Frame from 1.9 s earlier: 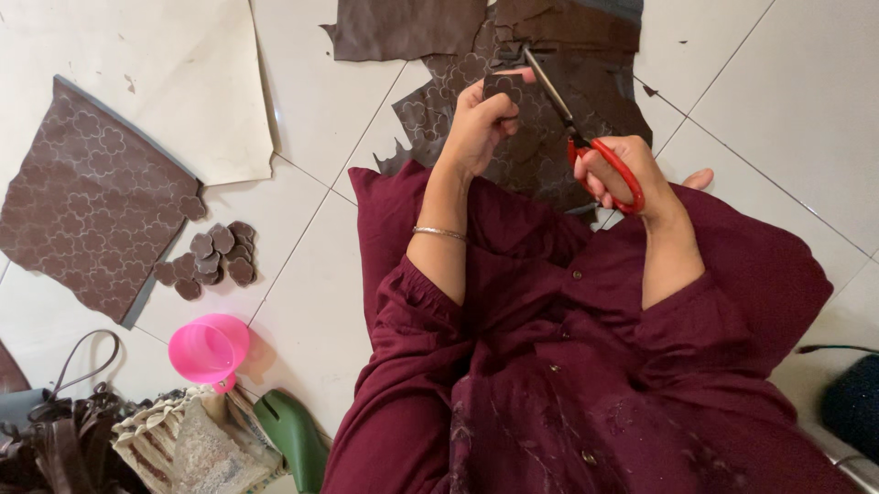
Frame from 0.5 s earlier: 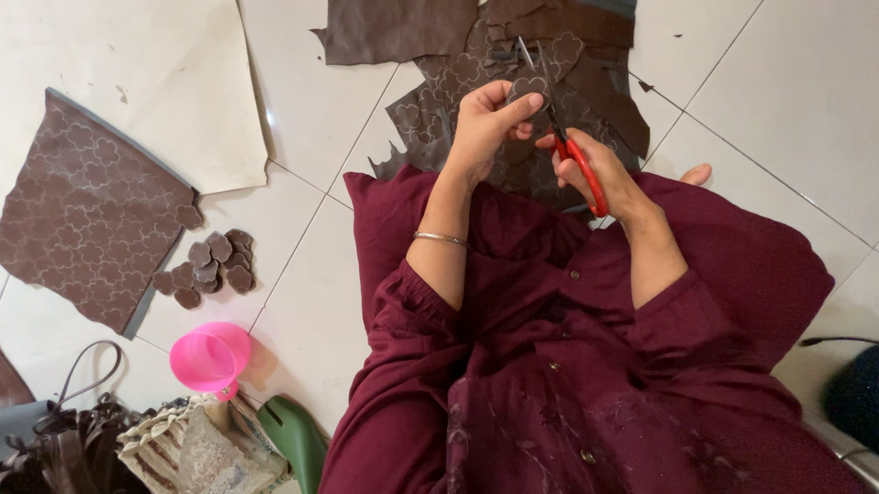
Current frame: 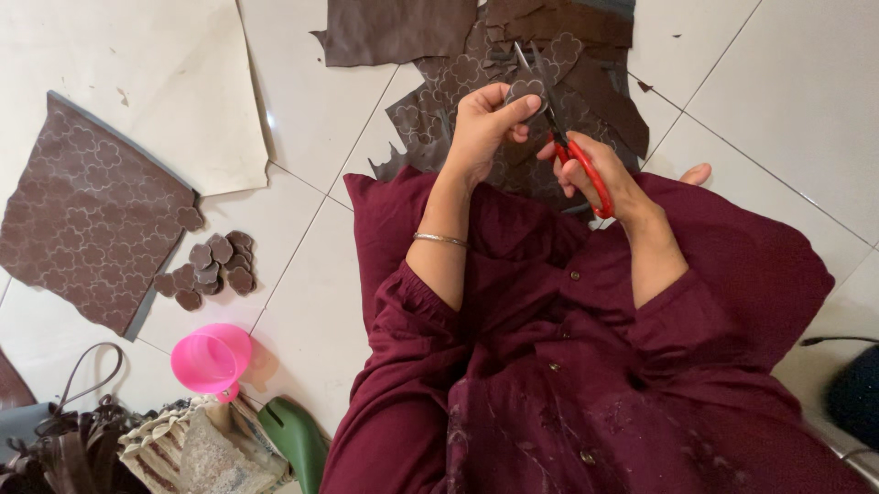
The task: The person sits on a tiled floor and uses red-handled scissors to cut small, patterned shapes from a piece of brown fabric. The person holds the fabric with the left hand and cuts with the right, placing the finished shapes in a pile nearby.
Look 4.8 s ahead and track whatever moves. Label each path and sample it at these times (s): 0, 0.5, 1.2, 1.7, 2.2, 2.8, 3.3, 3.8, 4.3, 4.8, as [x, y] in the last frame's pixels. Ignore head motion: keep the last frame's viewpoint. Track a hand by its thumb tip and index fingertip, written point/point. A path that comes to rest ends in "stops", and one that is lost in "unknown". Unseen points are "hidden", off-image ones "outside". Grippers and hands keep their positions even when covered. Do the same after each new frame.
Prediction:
left hand: [534, 98]/[526, 104] [533, 97]/[524, 106] [535, 96]/[527, 103] [524, 94]/[516, 84] [529, 99]/[525, 97] [530, 92]/[526, 97] [527, 95]/[524, 99] [527, 93]/[526, 95] [523, 95]/[518, 96] [522, 90]/[516, 94]
right hand: [573, 163]/[545, 160] [567, 164]/[555, 167] [568, 157]/[553, 167] [568, 150]/[553, 159] [553, 157]/[541, 152] [563, 155]/[545, 162] [563, 162]/[558, 171] [556, 159]/[551, 171] [573, 149]/[566, 177] [567, 149]/[544, 148]

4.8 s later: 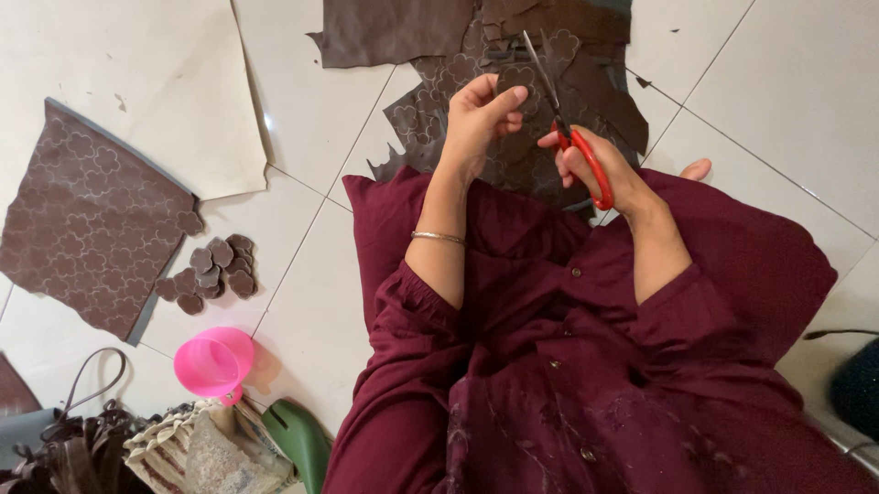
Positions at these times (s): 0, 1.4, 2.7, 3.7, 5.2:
right hand: [566, 146]/[544, 145] [568, 154]/[549, 166] [573, 152]/[564, 172] [558, 159]/[546, 155] [569, 153]/[568, 174]

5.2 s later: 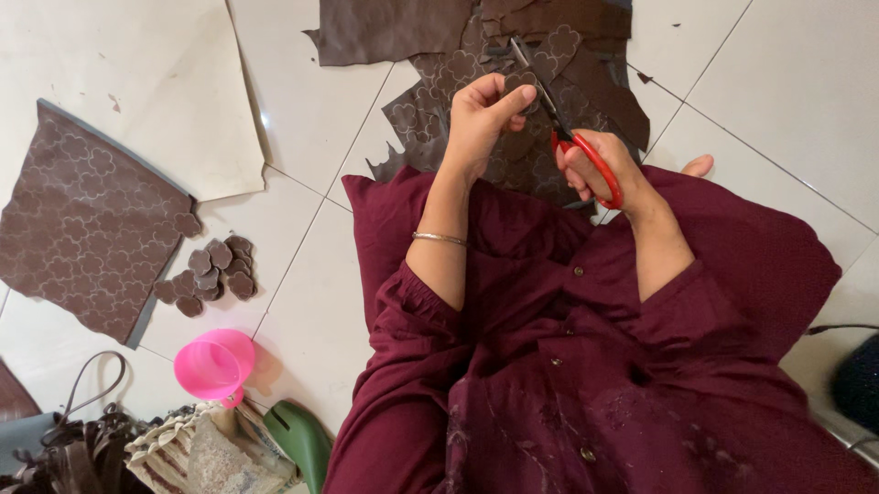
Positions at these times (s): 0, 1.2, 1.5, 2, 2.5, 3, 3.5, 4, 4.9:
red-handled scissors: [564, 132] [564, 133] [565, 133] [564, 132] [563, 133] [559, 132] [577, 116] [567, 130] [564, 130]
small brown flower-shaped fabric piece: [521, 88] [519, 88] [520, 89] [519, 89] [515, 84] [514, 80] [505, 77] [515, 86] [522, 89]
left hand: [528, 88]/[517, 98] [528, 92]/[519, 102] [530, 93]/[520, 104] [528, 92]/[517, 103] [523, 90]/[513, 98] [520, 83]/[514, 80] [515, 85]/[511, 80] [519, 95]/[521, 91] [524, 100]/[523, 102]
right hand: [570, 150]/[569, 171] [569, 155]/[546, 152] [565, 153]/[550, 157] [573, 152]/[562, 166] [566, 151]/[564, 170] [559, 146]/[560, 170] [575, 135]/[554, 145] [558, 149]/[550, 149] [573, 141]/[554, 163]

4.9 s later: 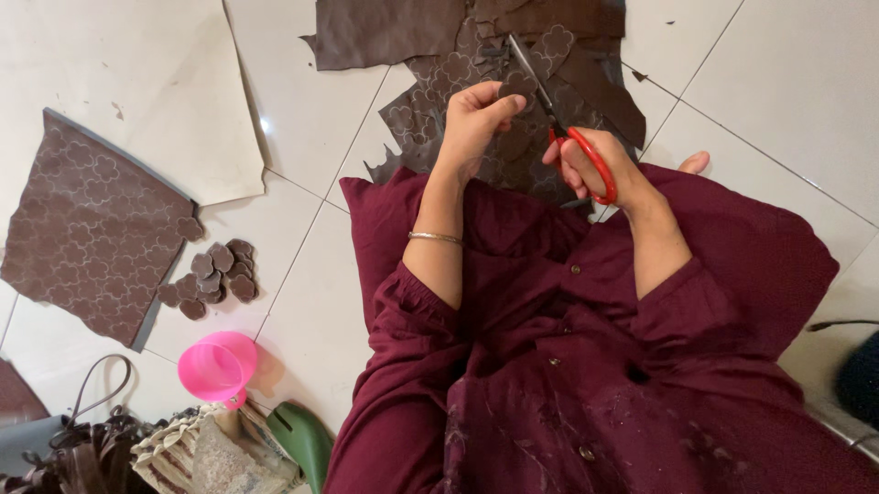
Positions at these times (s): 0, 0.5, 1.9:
red-handled scissors: [560, 129] [597, 95] [592, 88]
small brown flower-shaped fabric piece: [518, 89] [438, 63] hidden
left hand: [520, 100]/[519, 102] [419, 81]/[424, 73] [525, 77]/[520, 59]
right hand: [568, 140]/[551, 162] [589, 104]/[571, 127] [575, 99]/[570, 117]

